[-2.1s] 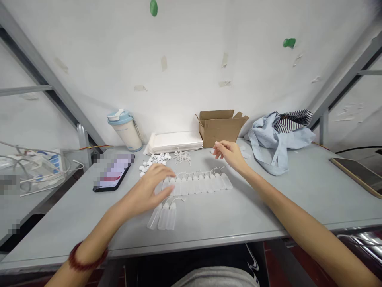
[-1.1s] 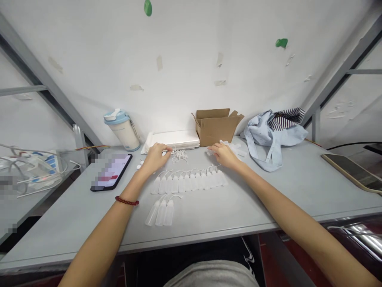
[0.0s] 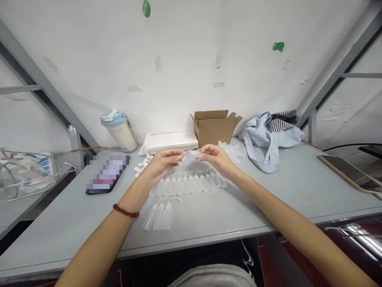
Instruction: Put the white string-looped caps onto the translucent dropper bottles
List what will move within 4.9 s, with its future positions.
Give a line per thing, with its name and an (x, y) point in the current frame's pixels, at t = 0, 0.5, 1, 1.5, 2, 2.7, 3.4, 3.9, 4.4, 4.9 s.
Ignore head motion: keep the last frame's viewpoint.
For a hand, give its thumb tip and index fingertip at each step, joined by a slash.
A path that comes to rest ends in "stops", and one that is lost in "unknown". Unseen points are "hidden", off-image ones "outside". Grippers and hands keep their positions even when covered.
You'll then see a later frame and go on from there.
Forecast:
translucent dropper bottle: (198, 155) (193, 160) (193, 163) (200, 162) (195, 166) (195, 160) (190, 176) (176, 221) (174, 218) (175, 217)
white string-looped cap: (184, 152) (187, 160) (189, 162) (193, 162) (188, 162) (192, 157) (188, 167) (177, 207) stops
left hand: (184, 156)/(184, 153) (188, 159)/(190, 158) (192, 164)/(192, 161) (193, 161)/(190, 166) (193, 163)/(192, 167) (189, 168)/(190, 156) (190, 181)/(193, 168) (174, 230)/(183, 213) (170, 228)/(181, 211) (175, 156)/(180, 156)
right hand: (199, 157)/(202, 153) (196, 163)/(197, 158) (192, 168)/(191, 159) (195, 160)/(193, 157) (192, 167)/(190, 162) (193, 162)/(195, 156) (193, 165)/(190, 163) (198, 158)/(197, 158) (202, 154)/(202, 153) (218, 149)/(213, 146)

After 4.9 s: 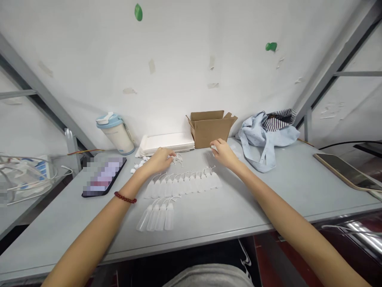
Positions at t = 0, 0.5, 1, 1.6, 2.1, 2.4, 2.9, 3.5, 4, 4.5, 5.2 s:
translucent dropper bottle: hidden hidden hidden hidden (211, 151) (210, 150) (192, 158) (194, 158) (194, 161) stops
white string-looped cap: hidden hidden (167, 152) (171, 149) (168, 144) (175, 150) (186, 156) (192, 154) stops
left hand: (171, 157)/(176, 157) (164, 161)/(175, 157) (167, 154)/(171, 152) (173, 152)/(171, 147) (168, 146)/(168, 146) (176, 152)/(175, 152) (186, 158)/(186, 158) (185, 163)/(196, 156) (195, 170)/(197, 153) (188, 165)/(196, 152) (191, 166)/(196, 152)
right hand: (214, 149)/(209, 146) (213, 150)/(211, 147) (215, 150)/(210, 146) (212, 153)/(205, 151) (210, 155)/(210, 151) (213, 150)/(207, 149) (189, 163)/(191, 157) (190, 159)/(190, 154) (193, 155)/(188, 154) (193, 155)/(188, 154) (194, 153)/(186, 156)

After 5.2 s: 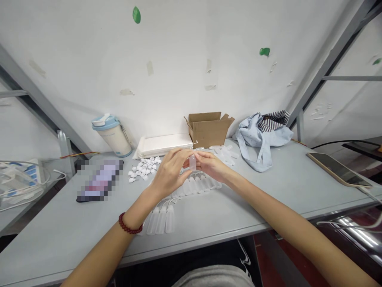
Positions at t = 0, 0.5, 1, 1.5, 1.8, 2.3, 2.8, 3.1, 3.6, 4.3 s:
translucent dropper bottle: (193, 163) (193, 162) (194, 161) (191, 167) (190, 199) (180, 221) (177, 217) stops
white string-looped cap: (193, 155) (193, 152) (193, 152) (189, 159) (189, 186) (179, 210) (176, 206) stops
left hand: (191, 167)/(196, 153) (189, 165)/(192, 154) (192, 166)/(192, 155) (195, 174)/(192, 158) (195, 210)/(194, 189) (182, 237)/(183, 213) (181, 231)/(181, 207) (182, 232)/(181, 206) (174, 168)/(174, 170) (171, 160)/(171, 162)
right hand: (194, 154)/(186, 157) (196, 153)/(187, 157) (195, 154)/(185, 154) (192, 158)/(182, 162) (196, 147)/(190, 159) (195, 151)/(193, 159) (195, 153)/(194, 160) (195, 152)/(194, 158) (204, 151)/(202, 155) (208, 158)/(196, 156)

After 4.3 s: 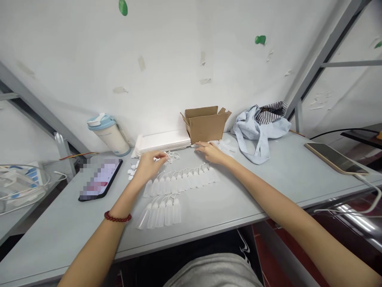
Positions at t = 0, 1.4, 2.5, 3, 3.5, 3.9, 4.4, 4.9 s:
translucent dropper bottle: (199, 147) (184, 160) (187, 159) (184, 162) (185, 166) (186, 168) (187, 173) (181, 218)
white string-looped cap: (165, 157) (177, 160) (185, 156) (184, 156) (185, 159) (186, 160) (186, 165) (181, 205)
left hand: (168, 157)/(168, 159) (177, 159)/(177, 161) (183, 168)/(190, 163) (180, 165)/(184, 157) (185, 171)/(188, 159) (186, 173)/(190, 160) (188, 178)/(190, 164) (182, 229)/(188, 211)
right hand: (206, 153)/(194, 151) (189, 161)/(180, 158) (188, 160)/(183, 151) (183, 165)/(180, 159) (183, 164)/(184, 162) (184, 165)/(186, 164) (185, 166)/(188, 167) (200, 139)/(209, 149)

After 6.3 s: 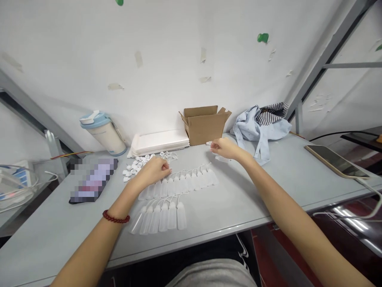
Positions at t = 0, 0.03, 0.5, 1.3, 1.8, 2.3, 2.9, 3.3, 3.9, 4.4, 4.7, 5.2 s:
translucent dropper bottle: (214, 147) (214, 147) (220, 153) (187, 167) (182, 163) (183, 163) (184, 163) (183, 165) (186, 170) (189, 220) (189, 219) (191, 216)
white string-looped cap: (169, 169) (169, 169) (169, 164) (179, 164) (178, 160) (180, 161) (183, 155) (182, 158) (185, 159) (190, 207) stops
left hand: (171, 171)/(168, 175) (170, 170)/(168, 175) (170, 164)/(170, 167) (179, 163)/(180, 164) (177, 162)/(181, 165) (179, 163)/(180, 164) (186, 170)/(187, 153) (184, 172)/(187, 155) (188, 176)/(190, 158) (186, 236)/(198, 213) (189, 236)/(197, 213) (190, 228)/(196, 209)
right hand: (212, 149)/(211, 151) (213, 150)/(212, 151) (221, 163)/(222, 158) (187, 171)/(185, 168) (186, 167)/(176, 157) (183, 165)/(177, 159) (184, 159)/(183, 156) (181, 165)/(180, 159) (190, 149)/(185, 160) (208, 131)/(199, 150) stops

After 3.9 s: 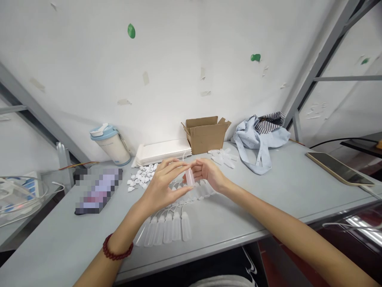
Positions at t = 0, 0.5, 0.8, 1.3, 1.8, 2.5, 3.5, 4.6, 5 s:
translucent dropper bottle: (190, 179) (193, 230) (193, 229) (195, 226) stops
white string-looped cap: (188, 168) (194, 217) (193, 216) (194, 214) (191, 211) stops
white string-looped cap: hidden hidden hidden hidden hidden hidden (172, 173) (164, 164) (165, 164)
left hand: (191, 185)/(193, 167) (191, 247)/(202, 222) (194, 247)/(201, 222) (195, 238)/(200, 219) (194, 236)/(198, 216) (161, 171)/(163, 171) (175, 176)/(175, 177) (165, 165)/(164, 164) (166, 165)/(165, 163)
right hand: (193, 158)/(188, 169) (210, 141)/(202, 159) (209, 143)/(201, 161) (210, 144)/(201, 161) (213, 144)/(201, 162) (212, 146)/(213, 152) (215, 155)/(212, 152) (220, 155)/(214, 154) (220, 154)/(214, 153)

